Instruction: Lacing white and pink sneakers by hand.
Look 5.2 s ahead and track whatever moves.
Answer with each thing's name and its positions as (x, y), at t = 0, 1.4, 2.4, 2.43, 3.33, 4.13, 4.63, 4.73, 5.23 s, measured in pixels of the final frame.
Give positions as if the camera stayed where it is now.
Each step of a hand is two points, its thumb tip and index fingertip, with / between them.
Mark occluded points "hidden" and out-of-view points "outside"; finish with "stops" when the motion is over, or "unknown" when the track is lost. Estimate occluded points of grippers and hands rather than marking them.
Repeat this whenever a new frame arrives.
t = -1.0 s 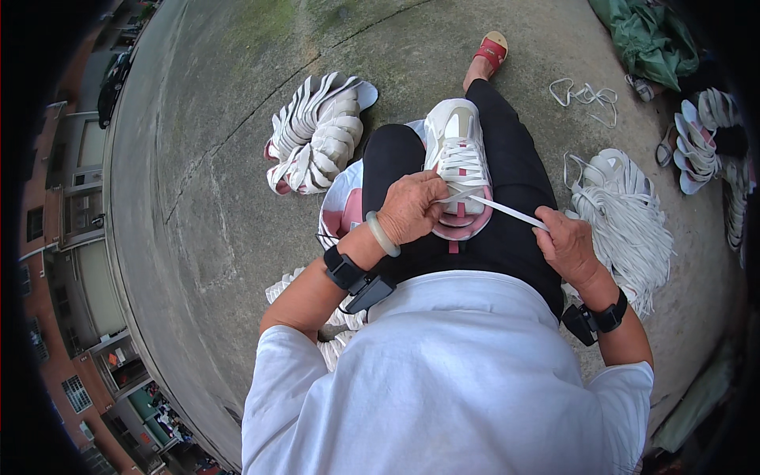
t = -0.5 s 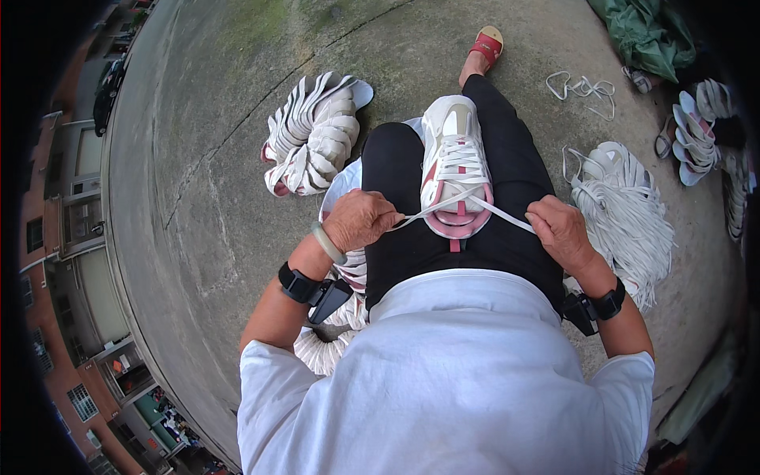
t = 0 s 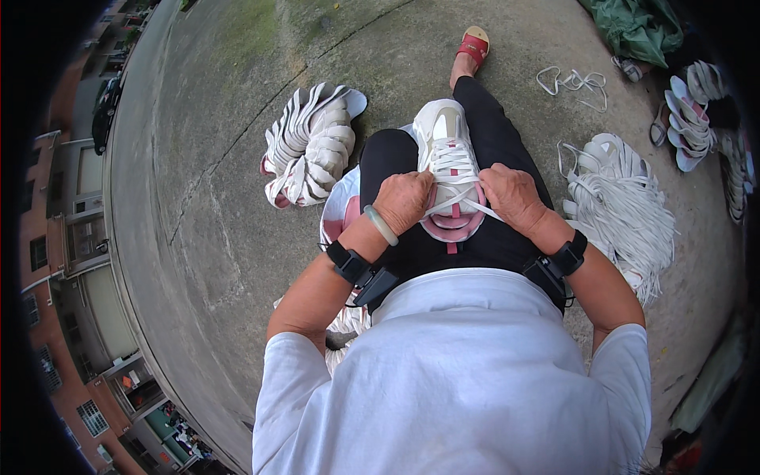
white shoelace: (455, 190) (449, 183) (452, 183) (451, 184) (457, 170) (456, 169) (456, 165) (456, 165) (459, 173)
left hand: (428, 189)/(425, 185) (416, 167)/(408, 172) (348, 201)/(347, 189) (344, 199)/(342, 190) (466, 204)/(469, 205) (467, 200)/(467, 194) (470, 197)/(476, 196) (473, 195)/(478, 197) (448, 208)/(445, 214)
right hand: (483, 184)/(490, 184) (472, 169)/(479, 176) (572, 187)/(574, 187) (574, 185)/(577, 186) (489, 178)/(488, 188) (485, 179)/(482, 185) (481, 180)/(486, 185) (482, 180)/(486, 188) (502, 168)/(498, 168)

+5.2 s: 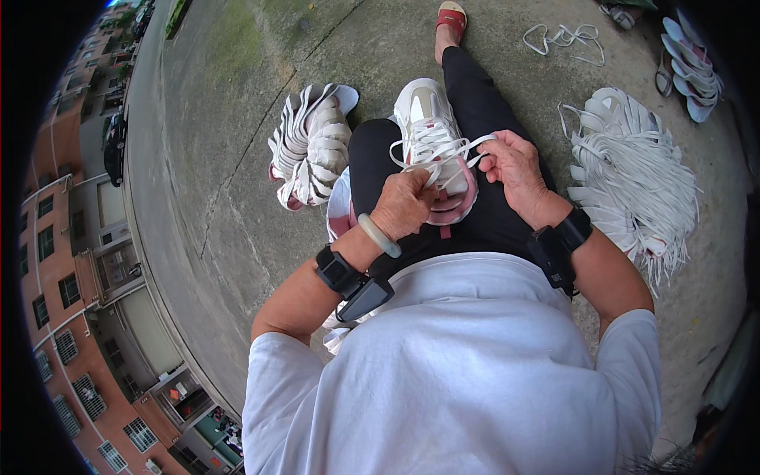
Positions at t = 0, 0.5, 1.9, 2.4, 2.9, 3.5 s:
white shoelace: (441, 156) (435, 161) (442, 142) (441, 144) (448, 166) (471, 157)
left hand: (434, 193)/(432, 200) (358, 181)/(371, 194) (426, 156)/(421, 153) (421, 153)/(422, 152) (385, 169)/(385, 167) (345, 214)/(345, 211)
right hand: (485, 143)/(482, 144) (477, 159)/(480, 160) (443, 177)/(437, 176) (450, 172)/(453, 177) (502, 165)/(505, 169) (522, 161)/(520, 163)

